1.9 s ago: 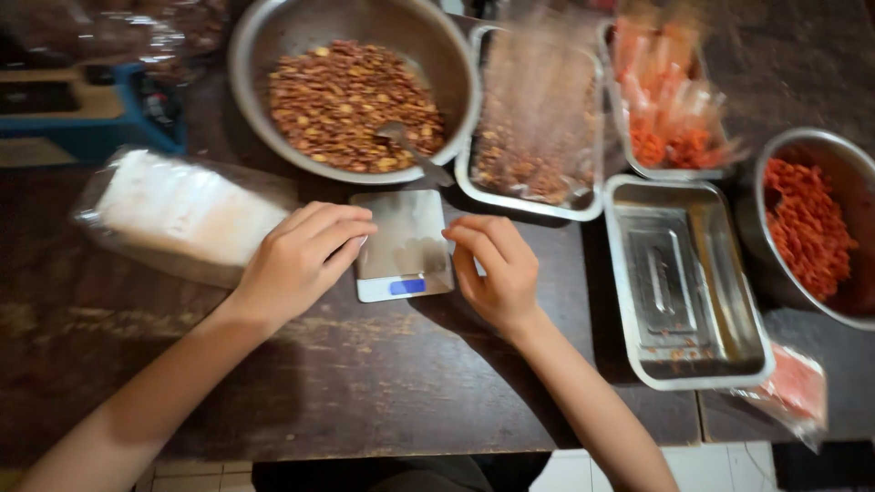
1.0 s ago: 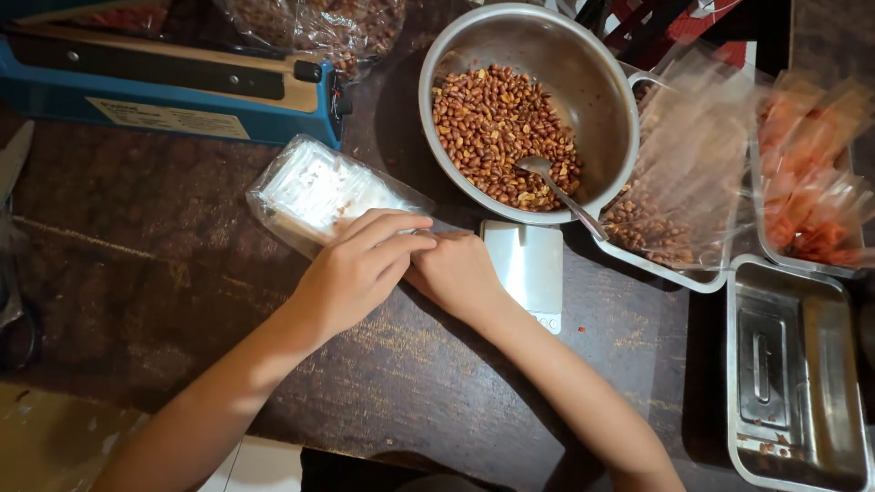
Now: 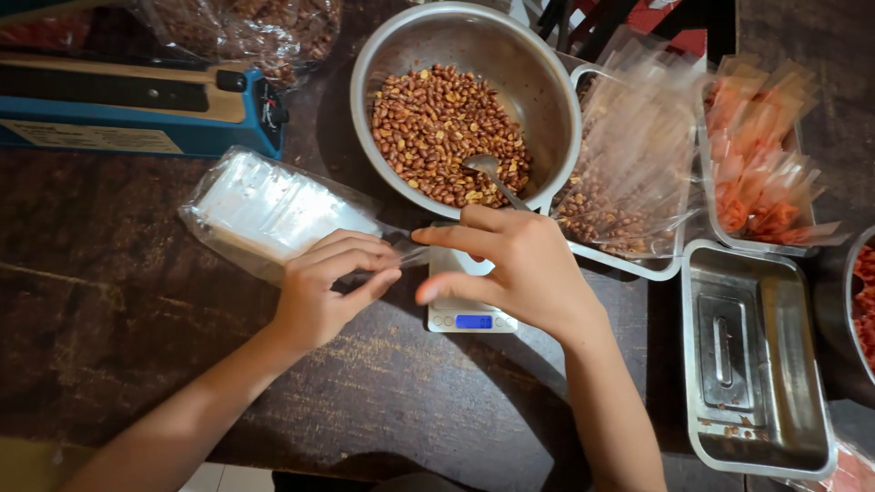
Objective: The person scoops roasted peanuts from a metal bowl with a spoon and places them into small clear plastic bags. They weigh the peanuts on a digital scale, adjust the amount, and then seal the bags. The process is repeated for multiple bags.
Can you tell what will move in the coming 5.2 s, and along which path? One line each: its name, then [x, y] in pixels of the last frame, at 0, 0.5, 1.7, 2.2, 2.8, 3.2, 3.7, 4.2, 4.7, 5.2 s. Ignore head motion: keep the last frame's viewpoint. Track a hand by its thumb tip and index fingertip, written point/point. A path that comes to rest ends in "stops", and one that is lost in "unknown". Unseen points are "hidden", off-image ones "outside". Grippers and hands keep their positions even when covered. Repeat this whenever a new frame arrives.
small clear plastic bag: [407, 254] [473, 224] [445, 241] [450, 244] [463, 245] [470, 245] [465, 264] [552, 278] [470, 260] [460, 248]
left hand: [404, 270]/[391, 273] [457, 231]/[449, 232] [432, 241]/[429, 251] [446, 255]/[443, 246] [425, 246]/[434, 239] [418, 245]/[432, 229] [457, 274]/[455, 243] [444, 259]/[453, 243] [455, 285]/[438, 245] [441, 264]/[423, 245]
right hand: [412, 290]/[417, 241] [498, 217]/[508, 223] [459, 251]/[464, 236] [461, 262]/[467, 258] [494, 263]/[492, 250] [504, 282]/[499, 263] [480, 296]/[456, 269] [541, 274]/[521, 237] [483, 273]/[470, 241] [468, 267]/[473, 224]

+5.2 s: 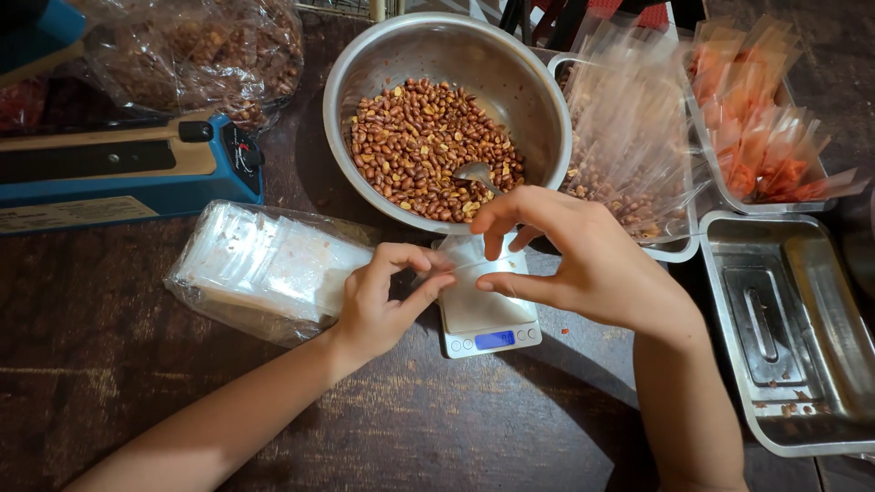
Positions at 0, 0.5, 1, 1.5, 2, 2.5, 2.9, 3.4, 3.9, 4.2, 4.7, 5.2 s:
metal spoon: [494, 189] [494, 189] [494, 189] [494, 189] [494, 189] [503, 192] [496, 162] [499, 150] [506, 150] [506, 141] [518, 130] [559, 154]
small clear plastic bag: [468, 264] [466, 266] [458, 266] [453, 263] [456, 269] [462, 270] [464, 274] [462, 276] [462, 275] [458, 276] [451, 277] [442, 273]
left hand: [449, 284]/[426, 267] [448, 284]/[432, 262] [462, 296]/[440, 246] [434, 266]/[441, 236] [430, 275]/[439, 245] [435, 275]/[444, 247] [436, 275]/[448, 252] [449, 269]/[452, 255] [447, 270]/[449, 256] [448, 271]/[452, 258] [436, 276]/[449, 258] [426, 266]/[444, 249]
right hand: [481, 284]/[477, 236] [489, 276]/[487, 261] [466, 278]/[487, 268] [468, 287]/[463, 260] [559, 238]/[565, 185] [543, 236]/[528, 200] [512, 176]/[506, 161] [527, 146]/[505, 131] [552, 129]/[534, 125] [576, 118]/[560, 115] [609, 105]/[588, 103] [647, 89]/[626, 93]

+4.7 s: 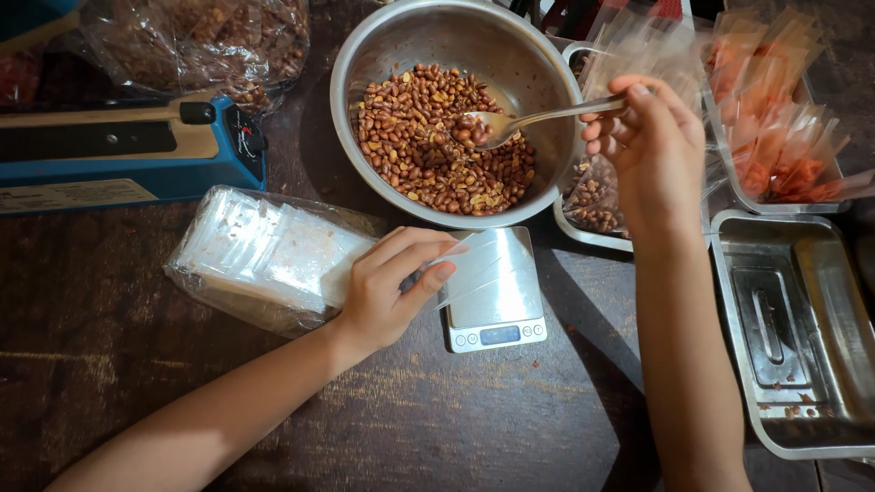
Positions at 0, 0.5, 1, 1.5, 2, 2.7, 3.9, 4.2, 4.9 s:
metal spoon: [536, 118] [579, 143] [545, 179] [542, 195] [546, 135] [524, 143] [529, 144] [535, 150] [666, 279]
small clear plastic bag: [462, 268] [453, 264] [452, 265] [457, 265] [462, 267] [463, 269] [467, 272] [478, 276] [496, 288]
left hand: [447, 267]/[460, 249] [438, 256]/[455, 239] [439, 257]/[455, 236] [443, 252]/[448, 265] [444, 259]/[461, 244] [446, 261]/[460, 246] [456, 267]/[468, 251] [474, 284]/[484, 258] [489, 306]/[499, 279]
right hand: [631, 94]/[610, 91] [675, 77]/[652, 81] [630, 97]/[602, 112] [639, 134]/[603, 137] [622, 100]/[596, 100] [590, 109]/[569, 115] [624, 99]/[600, 109] [639, 102]/[609, 114] [797, 278]/[759, 279]

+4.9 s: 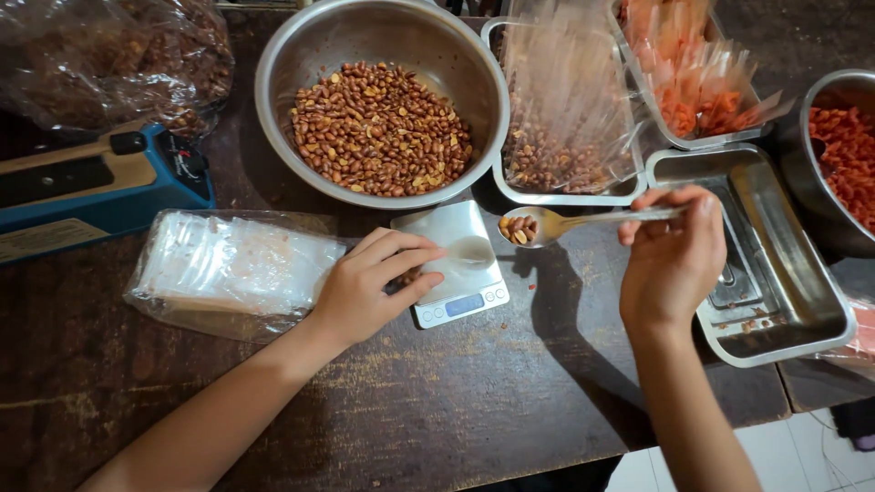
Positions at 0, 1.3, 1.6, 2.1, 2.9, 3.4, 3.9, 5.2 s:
metal spoon: [588, 220] [599, 231] [612, 233] [615, 235] [569, 243] [539, 252] [545, 259] [612, 229]
small clear plastic bag: [442, 260] [456, 249] [453, 248] [450, 250] [448, 249] [454, 254] stops
left hand: [438, 277]/[442, 251] [434, 262]/[447, 241] [423, 259]/[443, 242] [413, 250]/[437, 233] [395, 237]/[426, 223] [406, 240]/[428, 229] [416, 250]/[430, 231] [414, 247]/[430, 230]
right hand: [702, 198]/[672, 206] [705, 214]/[679, 215] [721, 215]/[689, 214] [721, 213]/[690, 213] [671, 219]/[641, 217] [638, 248]/[607, 238] [648, 283]/[615, 267] [722, 224]/[694, 215]

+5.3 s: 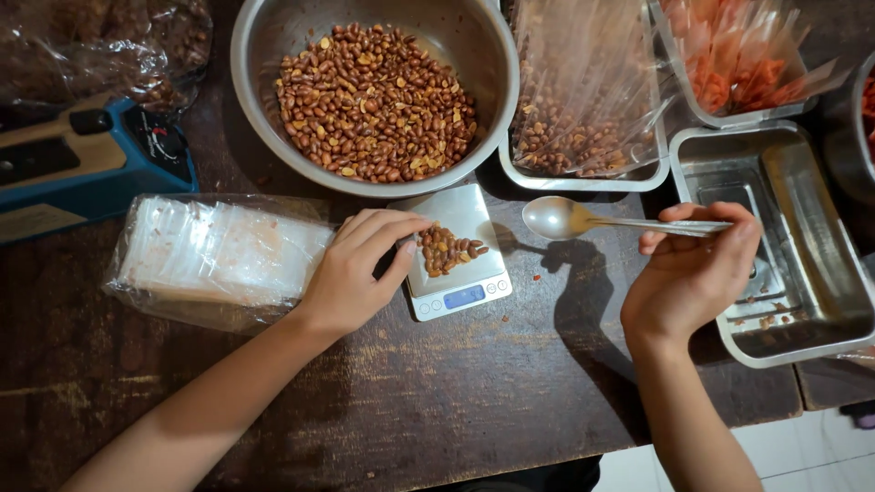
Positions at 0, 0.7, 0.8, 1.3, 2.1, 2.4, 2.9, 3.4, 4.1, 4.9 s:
metal spoon: [619, 221] [642, 226] [646, 225] [637, 226] [633, 222] [653, 207] [540, 153] [458, 139] [466, 137] [450, 147]
left hand: [409, 242]/[429, 223] [411, 241]/[430, 224] [409, 242]/[429, 225] [405, 240]/[424, 225] [400, 233]/[421, 220] [398, 232]/[419, 225] [391, 237]/[415, 231] [389, 236]/[412, 234] stops
right hand: [751, 227]/[714, 214] [790, 251]/[752, 232] [792, 250]/[753, 232] [777, 250]/[738, 231] [774, 239]/[736, 223] [790, 244]/[759, 231] [655, 183]/[629, 168] [539, 119]/[520, 118] [567, 111]/[549, 115] [539, 123]/[521, 128]

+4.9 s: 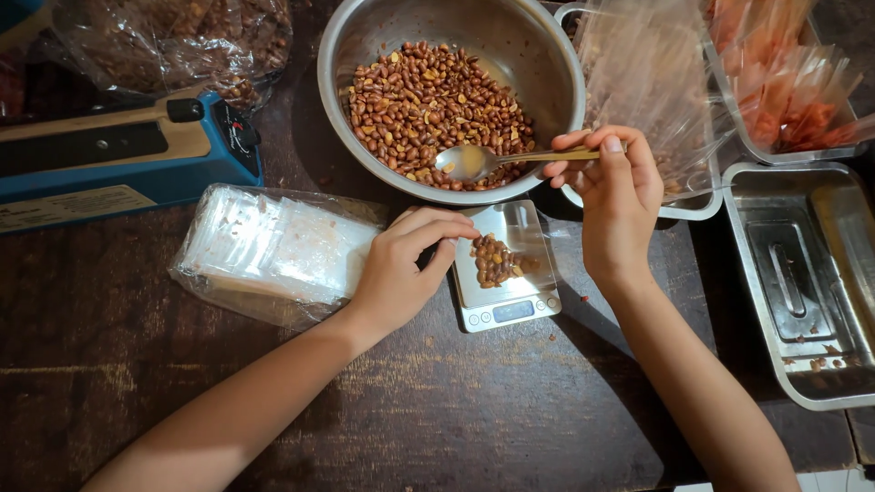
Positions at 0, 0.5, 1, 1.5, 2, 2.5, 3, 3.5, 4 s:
metal spoon: [518, 157] [526, 154] [560, 146] [605, 207] [659, 227] [678, 246] [649, 255] [670, 196] [487, 148]
left hand: [450, 234]/[476, 236] [449, 236]/[475, 238] [449, 236]/[478, 238] [448, 238]/[477, 242] [476, 255]/[476, 240] [476, 254]/[474, 235] [475, 254]/[473, 237] [475, 260]/[475, 242] [461, 248]/[469, 247]
right hand: [613, 139]/[592, 143] [636, 136]/[614, 140] [686, 130]/[659, 126] [734, 195]/[701, 187] [787, 225]/[753, 221] [824, 244]/[782, 240] [781, 265]/[746, 249] [831, 217]/[794, 211] [573, 142]/[551, 142]

